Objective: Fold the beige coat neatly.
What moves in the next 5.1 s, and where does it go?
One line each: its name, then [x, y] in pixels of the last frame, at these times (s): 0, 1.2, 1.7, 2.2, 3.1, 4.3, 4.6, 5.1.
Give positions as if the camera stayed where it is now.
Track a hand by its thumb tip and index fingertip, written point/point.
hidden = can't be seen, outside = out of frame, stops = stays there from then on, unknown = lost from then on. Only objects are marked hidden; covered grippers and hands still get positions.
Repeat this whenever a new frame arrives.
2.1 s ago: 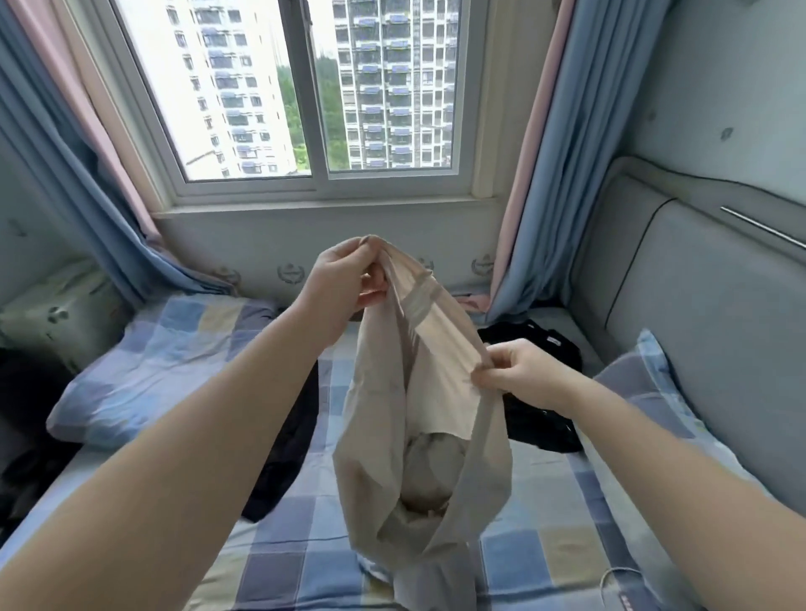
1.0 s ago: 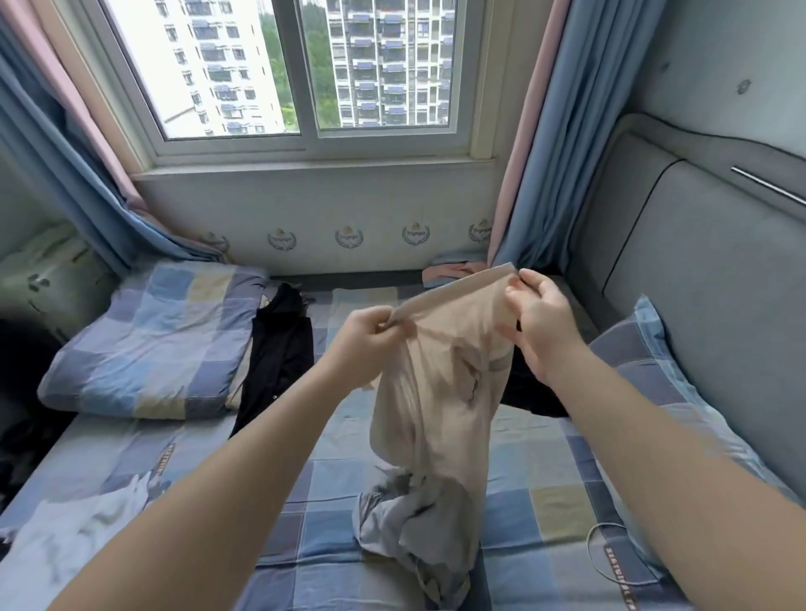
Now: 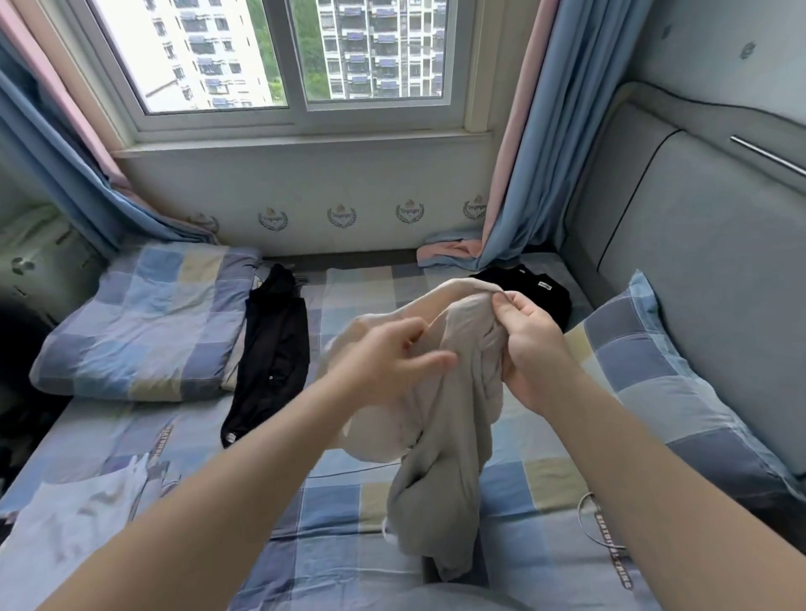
beige hooded zip-up coat: [441, 416] [402, 420] [474, 411] [397, 408] [468, 437] [438, 445] [433, 458] [401, 480]
left hand: [455, 358]/[434, 356] [339, 278]/[335, 290] [445, 345]/[436, 357] [376, 274]/[396, 281] [409, 333]/[404, 347] [421, 378]/[422, 396] [397, 339]/[399, 348] [384, 386]/[379, 378]
right hand: [493, 298]/[473, 303] [461, 363]/[468, 386] [484, 273]/[464, 278] [412, 402]/[420, 378] [507, 304]/[513, 330] [451, 355]/[436, 351] [472, 410]/[472, 418] [410, 387]/[413, 424]

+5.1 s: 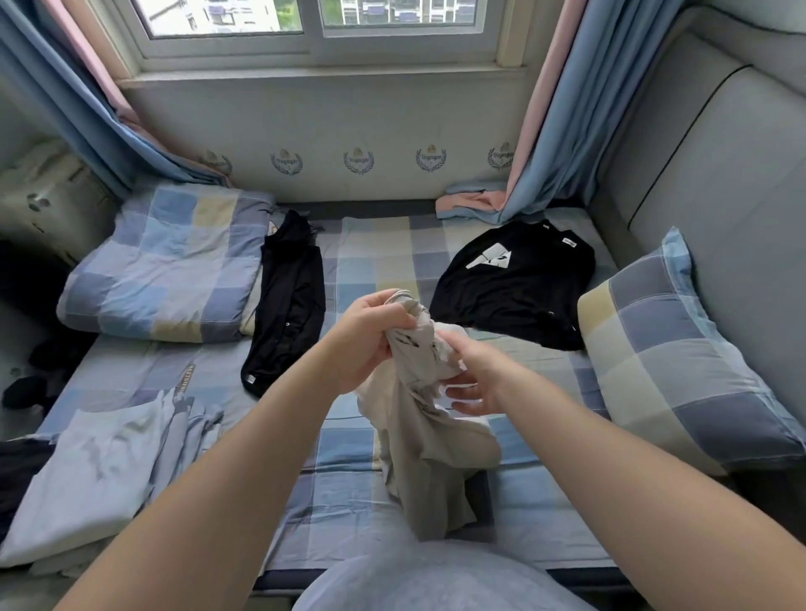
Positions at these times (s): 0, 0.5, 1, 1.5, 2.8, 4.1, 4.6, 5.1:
beige hooded zip-up coat: [426, 422] [374, 426] [318, 431] [322, 479] [318, 528] [371, 331] [387, 374] [388, 389]
left hand: [414, 328]/[409, 320] [332, 342]/[336, 334] [256, 357]/[256, 347] [262, 420]/[256, 418] unknown
right hand: [435, 334]/[436, 371] [392, 367]/[390, 354] [358, 365]/[342, 377] [409, 500]/[419, 490] outside [405, 337]/[420, 320] [416, 464]/[425, 424] [467, 438]/[461, 437]

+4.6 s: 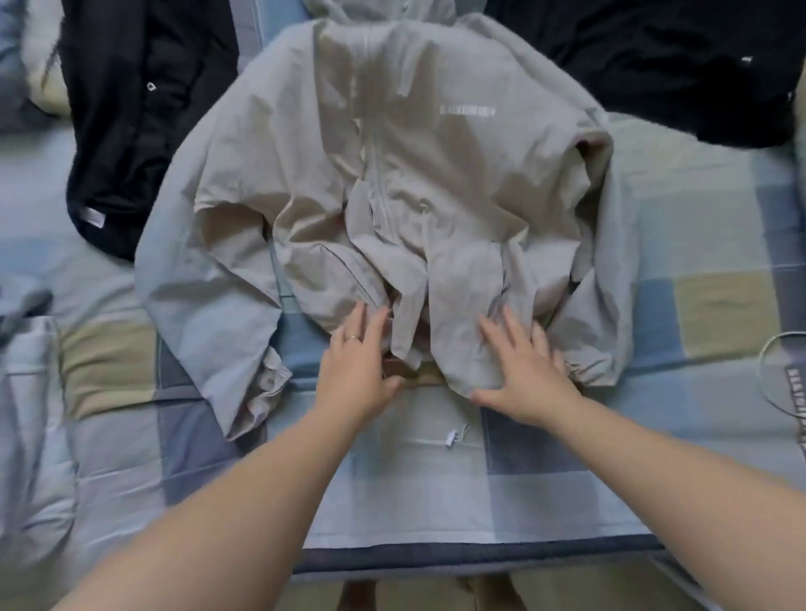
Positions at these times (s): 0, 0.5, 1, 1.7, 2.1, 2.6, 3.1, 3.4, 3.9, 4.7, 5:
beige hooded zip-up coat: [397, 208] [404, 243] [419, 290] [402, 300] [376, 314] [352, 323] [360, 331] [380, 323] [408, 328] [435, 328] [435, 317]
left hand: [399, 380]/[381, 308] [348, 392]/[350, 372] [363, 473]/[363, 433] [291, 473]/[300, 461] [280, 434]/[284, 441] [205, 500]/[213, 466] [284, 531]/[278, 495] [442, 499]/[437, 455] [520, 434]/[511, 435] [520, 438]/[522, 441] [537, 438]/[539, 440]
right hand: [467, 392]/[481, 312] [572, 341]/[555, 336] [499, 457]/[481, 395] [470, 453]/[458, 405] [371, 452]/[359, 423] [401, 460]/[382, 438] [382, 529]/[381, 495] [528, 488]/[523, 422] [590, 430]/[579, 421] [586, 479]/[596, 409] [578, 446]/[570, 416]

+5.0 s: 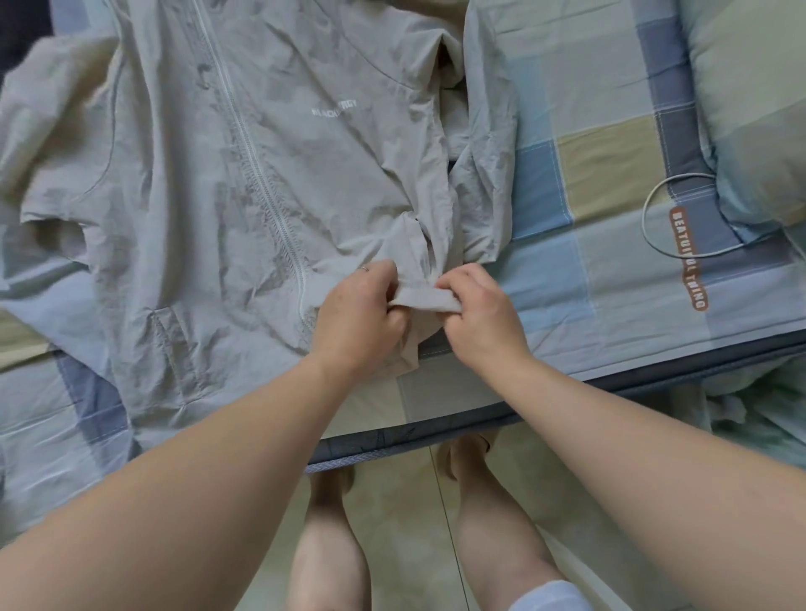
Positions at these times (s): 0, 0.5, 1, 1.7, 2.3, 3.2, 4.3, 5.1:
beige hooded zip-up coat: [258, 195] [260, 200] [259, 194] [242, 219] [250, 192] [289, 146] [303, 186] [303, 186]
left hand: [395, 304]/[385, 301] [391, 301]/[400, 292] [402, 341]/[412, 320] [456, 196]/[452, 165] [534, 108]/[514, 37] outside outside [54, 169]/[3, 119]
right hand: [447, 309]/[438, 282] [537, 300]/[510, 283] [501, 321]/[498, 316] [547, 163]/[548, 163] outside outside outside [146, 137]/[120, 61]

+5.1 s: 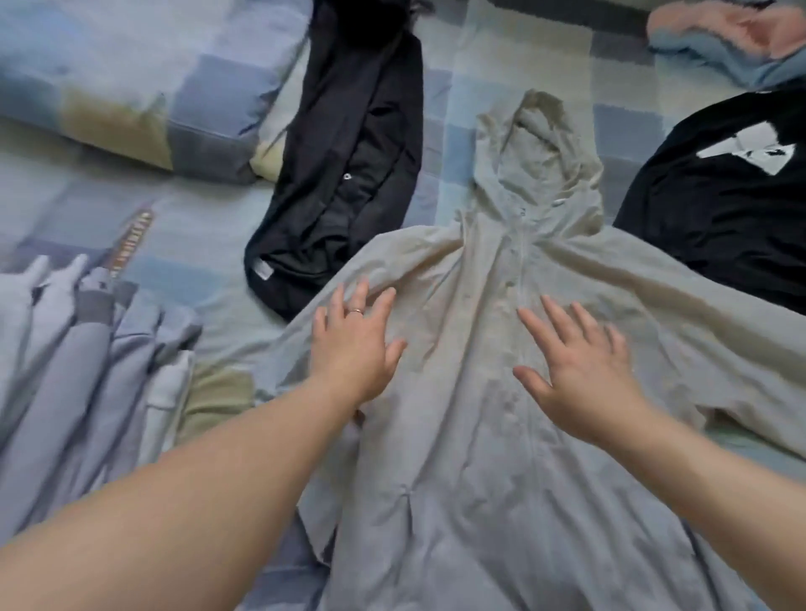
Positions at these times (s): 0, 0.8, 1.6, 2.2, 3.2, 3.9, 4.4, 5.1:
beige hooded zip-up coat: [497, 403] [495, 426] [319, 327] [277, 337] [305, 242] [460, 380] [484, 397] [477, 416]
left hand: [402, 336]/[387, 284] [206, 279]/[206, 273] outside outside [115, 228]/[117, 194] [378, 397]/[384, 353] outside/[384, 574] outside
right hand: [513, 361]/[523, 301] [319, 293]/[328, 237] [119, 131]/[115, 128] [127, 138]/[133, 123] [160, 248]/[175, 217] [468, 426]/[478, 381] outside/[477, 529] outside

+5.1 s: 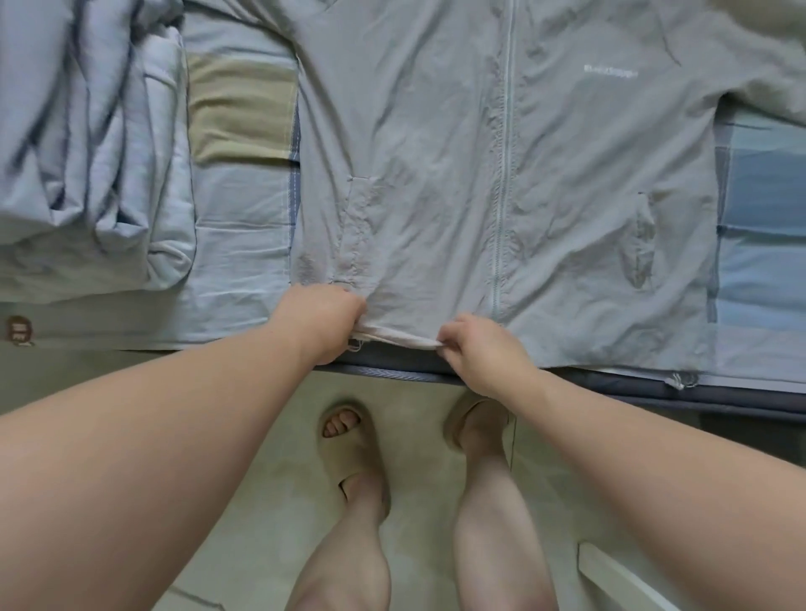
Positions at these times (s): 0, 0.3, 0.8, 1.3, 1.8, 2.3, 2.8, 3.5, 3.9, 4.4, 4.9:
beige hooded zip-up coat: [504, 145] [484, 139] [484, 139] [484, 139] [499, 78] [493, 50] [495, 46] [484, 142] [475, 175] [467, 178] [479, 156]
left hand: [339, 321]/[349, 320] [417, 256]/[404, 244] outside outside outside outside outside outside outside outside outside
right hand: [439, 345]/[440, 343] [490, 265]/[495, 223] [694, 25]/outside outside outside outside outside outside outside [567, 13]/outside outside

